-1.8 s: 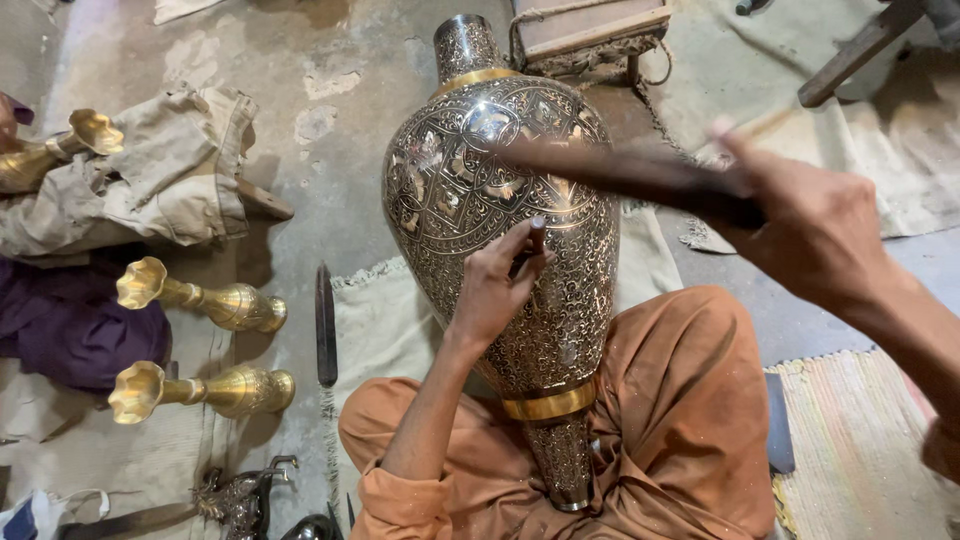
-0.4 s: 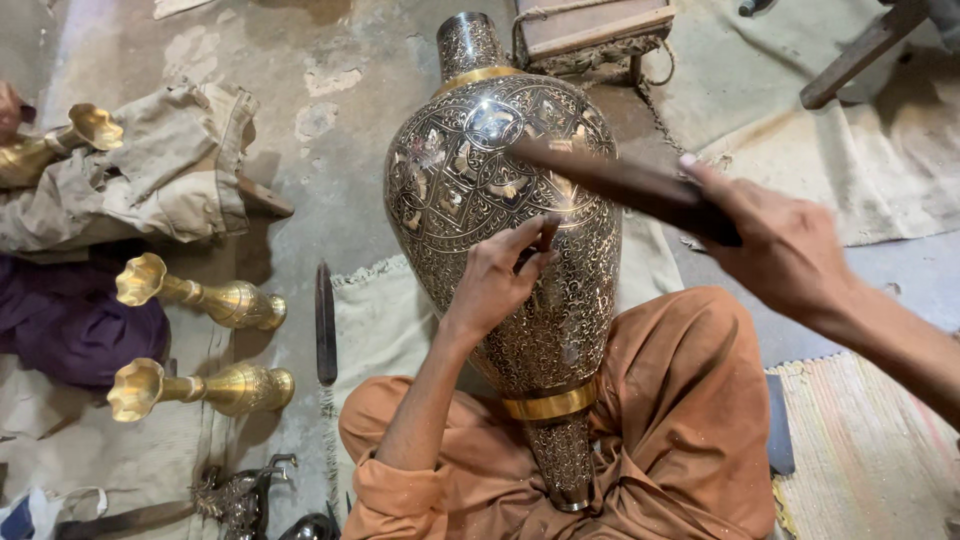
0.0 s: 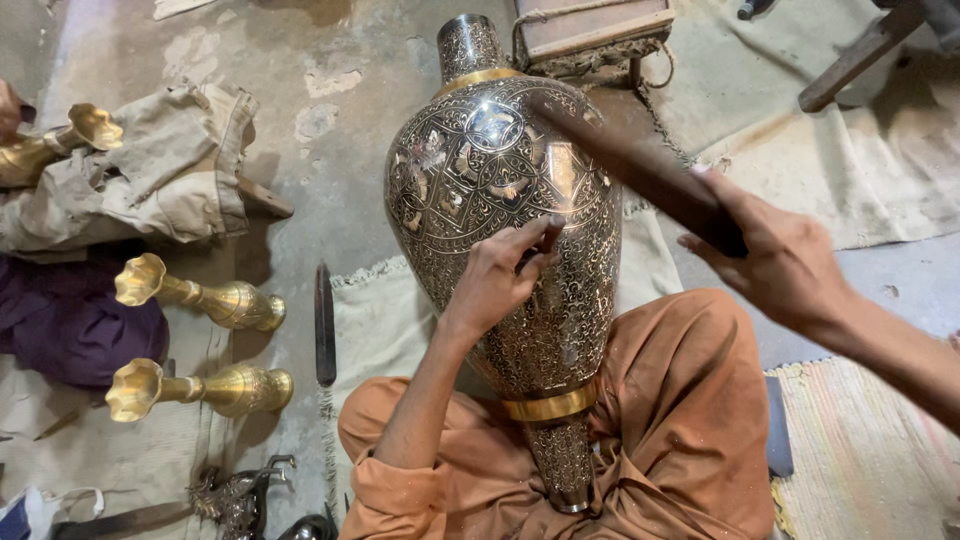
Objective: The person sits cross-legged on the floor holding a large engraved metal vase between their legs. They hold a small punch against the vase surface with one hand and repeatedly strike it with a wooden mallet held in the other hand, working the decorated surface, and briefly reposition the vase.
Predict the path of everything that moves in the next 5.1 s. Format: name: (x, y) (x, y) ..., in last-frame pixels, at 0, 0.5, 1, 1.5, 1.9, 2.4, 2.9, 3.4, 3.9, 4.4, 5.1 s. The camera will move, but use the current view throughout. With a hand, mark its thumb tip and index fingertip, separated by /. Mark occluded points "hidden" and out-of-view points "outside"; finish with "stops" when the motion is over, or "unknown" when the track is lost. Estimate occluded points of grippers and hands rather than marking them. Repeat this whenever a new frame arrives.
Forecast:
dark wooden mallet stick: (642, 171) (607, 176) (662, 80) (631, 99) (615, 137) (588, 142) (579, 196) (603, 182) (589, 187) (719, 85) (679, 91)
small metal punch: (550, 235) (524, 232) (518, 234) (517, 233) (519, 233) (524, 232) (527, 235) (531, 234) (533, 244) (531, 238) (534, 235)
left hand: (544, 259)/(557, 226) (536, 250)/(533, 233) (539, 247)/(532, 222) (537, 248)/(529, 232) (538, 251)/(528, 216) (537, 252)/(532, 222) (535, 248)/(535, 230) (541, 252)/(534, 216) (542, 259)/(538, 237) (538, 260)/(539, 228) (536, 259)/(538, 221)
right hand: (705, 236)/(694, 175) (723, 201)/(696, 146) (663, 186)/(691, 87) (661, 183)/(672, 108) (664, 175)/(675, 117) (661, 169)/(673, 118) (676, 193)/(653, 149) (681, 215)/(655, 157) (704, 213)/(672, 153) (693, 178)/(740, 97) (700, 184)/(720, 116)

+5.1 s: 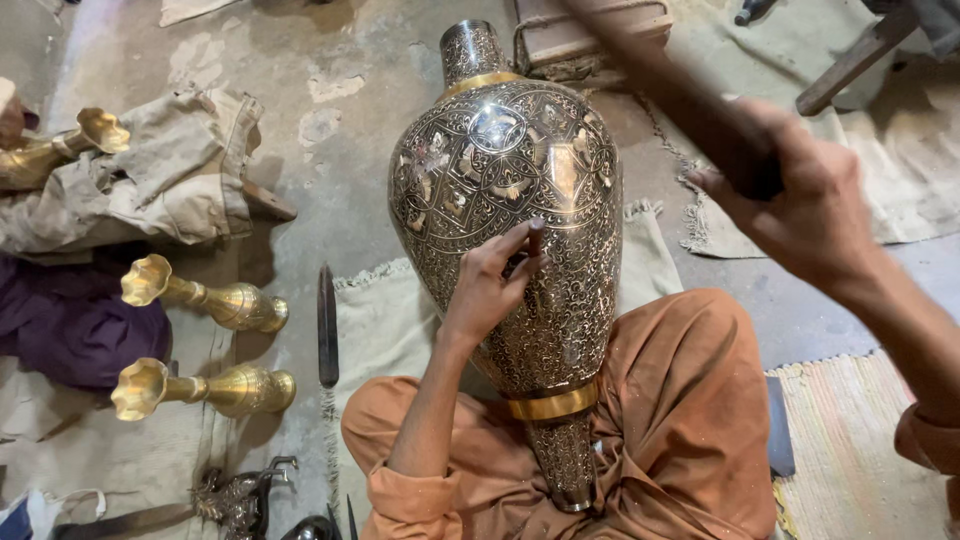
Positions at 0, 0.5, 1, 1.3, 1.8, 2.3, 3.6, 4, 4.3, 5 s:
dark wooden mallet stick: (678, 93) (727, 255) (718, 326) (736, 334) (725, 331) (790, 284) (614, 226) (644, 150) (626, 185) (650, 155)
small metal punch: (535, 237) (418, 320) (400, 408) (411, 408) (425, 386) (509, 300) (532, 282) stops
left hand: (537, 261)/(539, 223) (438, 317)/(425, 318) (417, 399)/(400, 383) (429, 398)/(411, 382) (447, 390)/(432, 370) (527, 309)/(509, 285) (546, 296)/(531, 262) (543, 293)/(537, 263) stops
right hand: (699, 184)/(719, 118) (715, 334)/(743, 295) (700, 386)/(730, 357) (711, 392)/(742, 365) (707, 384)/(735, 356) (773, 372)/(779, 343) (718, 259)/(702, 210) (729, 243)/(740, 181) (728, 247)/(746, 196) (719, 259)/(724, 193)

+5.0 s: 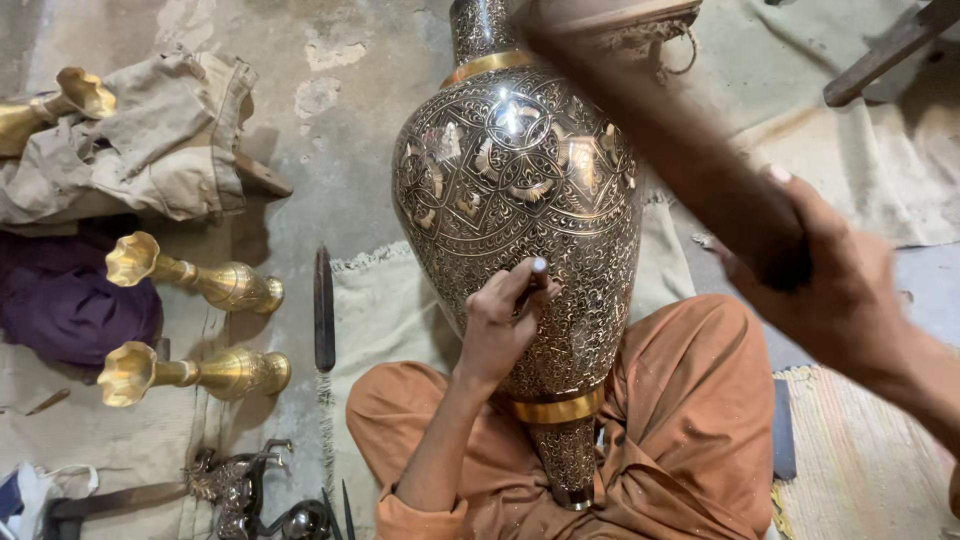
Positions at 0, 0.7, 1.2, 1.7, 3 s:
dark wooden mallet stick: (675, 147) (633, 218) (611, 238) (620, 259) (771, 244)
small metal punch: (540, 276) (541, 275) (540, 273) (542, 275) (563, 269)
left hand: (551, 291)/(545, 262) (547, 290)/(545, 261) (546, 287)/(543, 262) (544, 290)/(546, 272) (539, 288)/(569, 255)
right hand: (739, 261)/(754, 194) (714, 262)/(718, 200) (738, 257)/(714, 204) (737, 292)/(720, 233) (743, 297)/(808, 240)

